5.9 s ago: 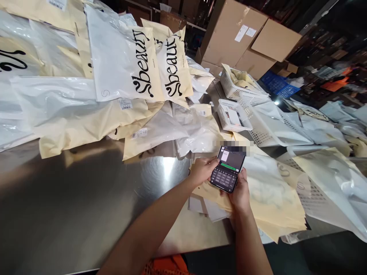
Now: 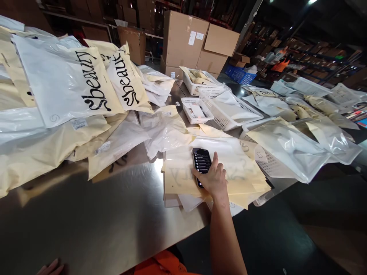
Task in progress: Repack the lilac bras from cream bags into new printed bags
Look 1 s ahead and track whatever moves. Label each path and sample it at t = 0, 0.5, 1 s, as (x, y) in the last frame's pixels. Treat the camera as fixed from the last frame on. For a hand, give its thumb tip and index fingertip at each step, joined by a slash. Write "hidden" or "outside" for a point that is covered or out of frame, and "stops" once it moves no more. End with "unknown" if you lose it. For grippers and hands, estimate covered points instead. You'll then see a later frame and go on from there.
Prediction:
black smartphone: (202, 166) (203, 167) (216, 172)
right hand: (195, 167)/(217, 153) (197, 167)/(227, 154) unknown

